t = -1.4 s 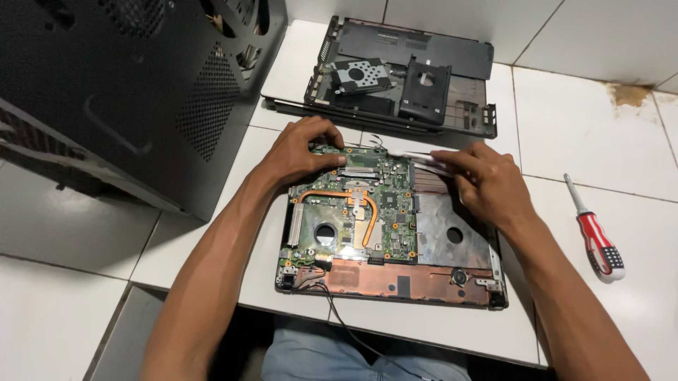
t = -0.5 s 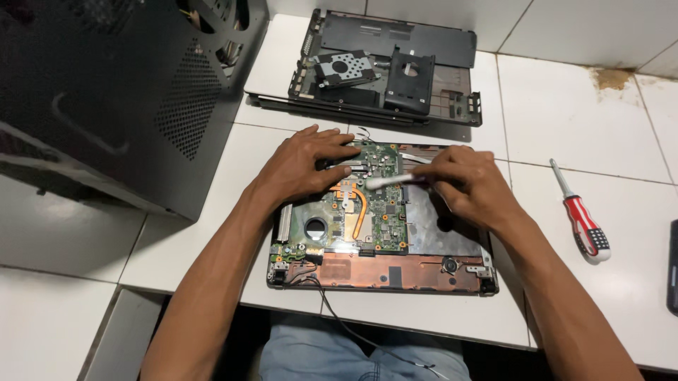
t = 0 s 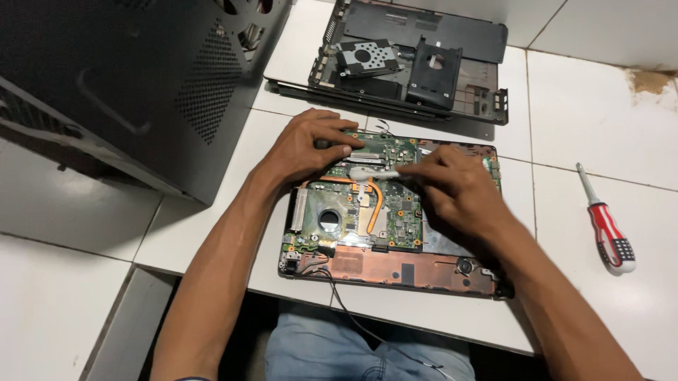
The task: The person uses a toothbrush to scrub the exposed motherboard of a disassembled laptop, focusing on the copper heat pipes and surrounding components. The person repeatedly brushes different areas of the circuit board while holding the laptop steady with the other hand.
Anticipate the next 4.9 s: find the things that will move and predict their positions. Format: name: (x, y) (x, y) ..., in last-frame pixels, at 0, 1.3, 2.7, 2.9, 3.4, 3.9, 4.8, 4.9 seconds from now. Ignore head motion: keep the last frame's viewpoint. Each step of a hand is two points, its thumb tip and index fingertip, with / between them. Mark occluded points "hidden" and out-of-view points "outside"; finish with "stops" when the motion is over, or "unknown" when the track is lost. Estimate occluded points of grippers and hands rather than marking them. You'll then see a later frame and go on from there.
white and purple toothbrush: (399, 174) (416, 221) (421, 220) (412, 227) (407, 232) (413, 222) (409, 228) (407, 232)
right hand: (421, 181)/(400, 173) (427, 216)/(416, 214) (421, 198)/(439, 205) (411, 210)/(427, 212) (402, 212)/(419, 214) (411, 201)/(428, 204) (404, 212)/(423, 211) (400, 216)/(419, 215)

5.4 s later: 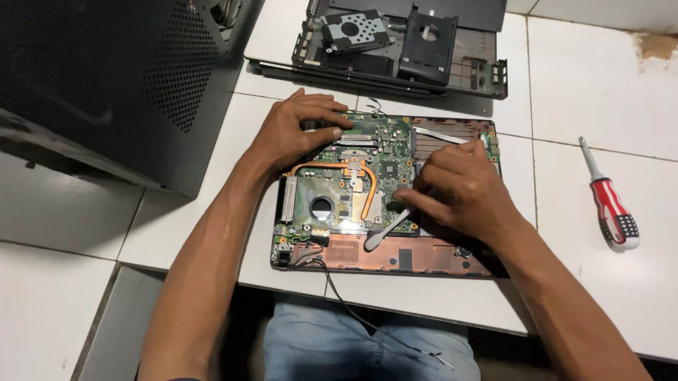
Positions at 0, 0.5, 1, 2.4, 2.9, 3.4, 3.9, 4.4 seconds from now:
white and purple toothbrush: (406, 214) (415, 202) (416, 209) (459, 166) (453, 152) (453, 146) (441, 173) (448, 131)
right hand: (398, 193)/(419, 192) (413, 180)/(438, 181) (411, 184)/(436, 186) (471, 132)/(489, 153) (469, 115)/(489, 144) (456, 119)/(481, 135) (444, 185)/(445, 161) (449, 137)/(468, 133)

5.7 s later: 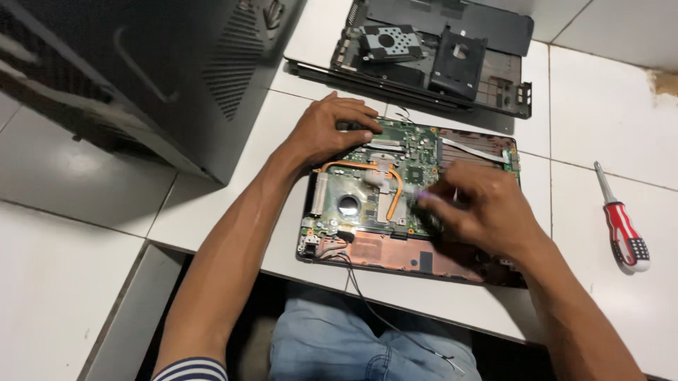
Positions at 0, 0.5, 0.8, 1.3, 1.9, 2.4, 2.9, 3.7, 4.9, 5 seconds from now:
white and purple toothbrush: (417, 194) (371, 238) (372, 235) (359, 241) (350, 212) (347, 230) (348, 221) (356, 198) (372, 147) (362, 164)
left hand: (370, 139)/(377, 128) (373, 137)/(378, 129) (374, 138)/(378, 130) (372, 137)/(377, 129) (373, 137)/(376, 127) (375, 132)/(377, 127) (376, 129)/(376, 125) (376, 127)/(377, 122) (338, 100)/(337, 97) (337, 102)/(337, 100)
right hand: (422, 202)/(432, 200) (377, 250)/(387, 245) (381, 248)/(386, 240) (366, 252)/(372, 245) (352, 234)/(352, 211) (360, 250)/(347, 226) (354, 248)/(349, 219) (367, 223)/(359, 209) (380, 166)/(364, 142) (369, 184)/(353, 166)

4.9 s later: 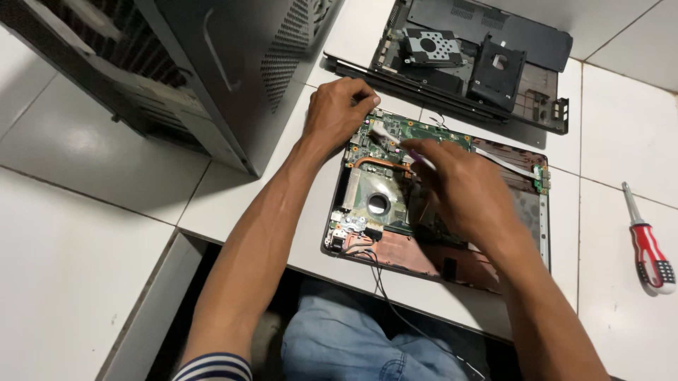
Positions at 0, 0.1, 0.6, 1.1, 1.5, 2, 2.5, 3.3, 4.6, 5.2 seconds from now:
white and purple toothbrush: (411, 152) (399, 168) (407, 164) (400, 149) (438, 160) (424, 192) (462, 194) (478, 255) (456, 278) (464, 268)
left hand: (374, 102)/(373, 100) (373, 105)/(372, 103) (375, 104)/(375, 102) (371, 104)/(374, 97) (372, 102)/(375, 96) (372, 104)/(375, 98) (377, 107)/(376, 104) (387, 113)/(378, 112) stops
right hand: (417, 171)/(404, 146) (404, 189)/(389, 169) (420, 155)/(404, 137) (403, 162)/(388, 145) (443, 186)/(429, 168) (443, 227)/(422, 196) (472, 224)/(457, 194) (496, 290)/(479, 255) (480, 305)/(460, 281) (489, 292)/(471, 272)

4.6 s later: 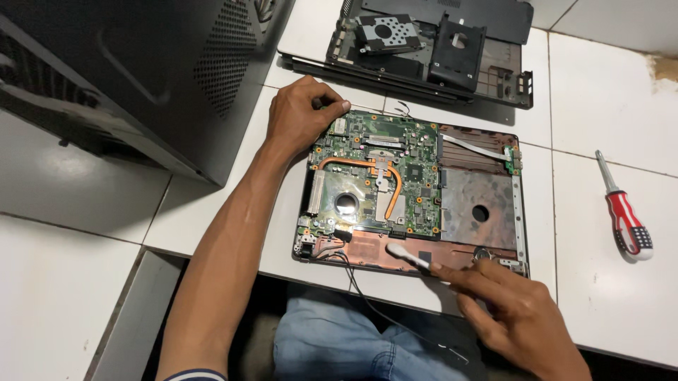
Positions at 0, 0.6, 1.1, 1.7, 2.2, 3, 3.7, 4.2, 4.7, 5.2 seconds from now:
white and purple toothbrush: (433, 269) (440, 257) (447, 253) (448, 239) (448, 185) (467, 134) (480, 138) (458, 137) (427, 147) (431, 145)
right hand: (459, 293)/(436, 271) (466, 280)/(447, 261) (466, 277)/(451, 256) (465, 276)/(455, 241) (455, 212)/(448, 191) (504, 147)/(471, 123) (492, 138)/(485, 134) (469, 142)/(465, 135) (438, 155)/(432, 148) (445, 153)/(440, 144)

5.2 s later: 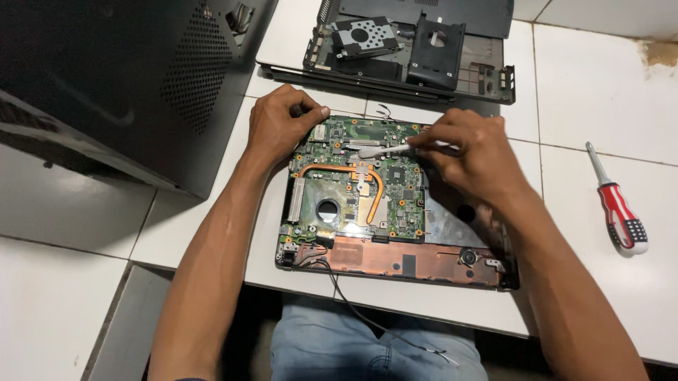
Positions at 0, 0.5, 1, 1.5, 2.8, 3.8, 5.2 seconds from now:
white and purple toothbrush: (409, 147) (400, 143) (419, 143) (371, 142) (342, 116) (342, 144) (351, 166)
left hand: (325, 113)/(320, 112) (326, 112)/(320, 111) (327, 110)/(321, 109) (326, 111)/(320, 111) (298, 92)/(306, 92) (307, 95)/(316, 94) (323, 111)/(322, 104)
right hand: (424, 154)/(417, 146) (410, 153)/(402, 144) (429, 151)/(426, 144) (380, 153)/(375, 147) (357, 126)/(347, 122) (348, 163)/(346, 149) (362, 193)/(362, 181)

